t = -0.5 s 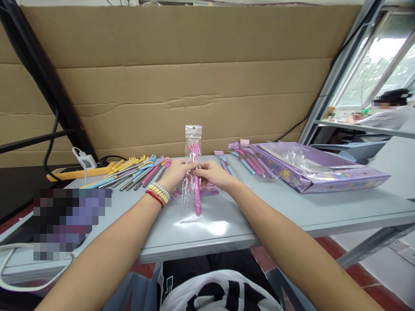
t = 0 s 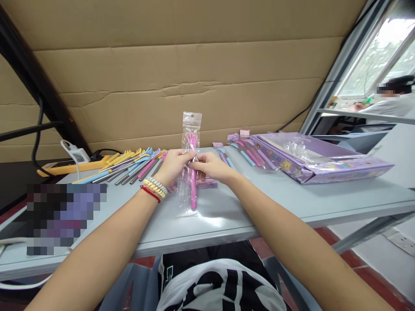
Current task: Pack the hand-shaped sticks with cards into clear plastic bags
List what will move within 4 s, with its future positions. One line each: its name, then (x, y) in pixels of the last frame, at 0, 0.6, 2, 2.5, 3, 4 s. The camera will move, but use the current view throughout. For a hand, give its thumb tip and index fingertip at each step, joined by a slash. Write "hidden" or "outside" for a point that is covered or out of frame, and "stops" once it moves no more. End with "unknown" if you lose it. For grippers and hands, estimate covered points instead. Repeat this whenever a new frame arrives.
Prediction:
pink hand-shaped stick: (193, 171) (193, 174) (182, 149) (168, 141) (165, 142) (181, 152)
clear plastic bag: (190, 164) (186, 168) (171, 145) (148, 137) (151, 140) (147, 138)
left hand: (200, 152)/(194, 162) (195, 147)/(192, 155) (181, 142)/(178, 147) (183, 142)/(178, 145) (179, 141)/(173, 144) (166, 131)/(166, 139)
right hand: (188, 167)/(193, 171) (186, 169)/(192, 171) (185, 170)/(191, 168) (191, 154)/(193, 156) (193, 158)/(197, 157) (198, 164)/(198, 165)

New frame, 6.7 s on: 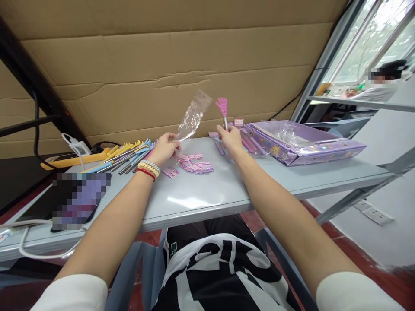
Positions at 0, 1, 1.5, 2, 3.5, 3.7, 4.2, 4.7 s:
pink hand-shaped stick: (226, 126) (215, 134) (260, 133) (225, 140) (252, 132) (244, 135) (214, 147) (226, 139)
clear plastic bag: (192, 118) (181, 145) (183, 144) (183, 144) (183, 144) (183, 144) (176, 124) (203, 105)
left hand: (181, 145)/(179, 140) (173, 160)/(178, 157) (175, 160)/(178, 157) (185, 147)/(185, 150) unknown
right hand: (218, 126)/(220, 132) (216, 136)/(216, 138) (256, 133)/(254, 133) (216, 142)/(221, 137) (249, 130)/(247, 132) (240, 131)/(239, 133) (209, 147)/(212, 154) (221, 137)/(227, 146)

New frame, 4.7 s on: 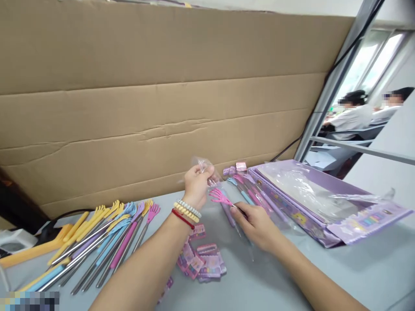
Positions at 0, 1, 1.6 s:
pink hand-shaped stick: (239, 212) (233, 229) (204, 211)
clear plastic bag: (204, 170) (177, 225) (183, 211)
left hand: (215, 166)/(207, 167) (173, 203)/(185, 198) (197, 208)/(195, 206)
right hand: (232, 209)/(241, 221) (229, 233)/(245, 243) (203, 218)/(200, 192)

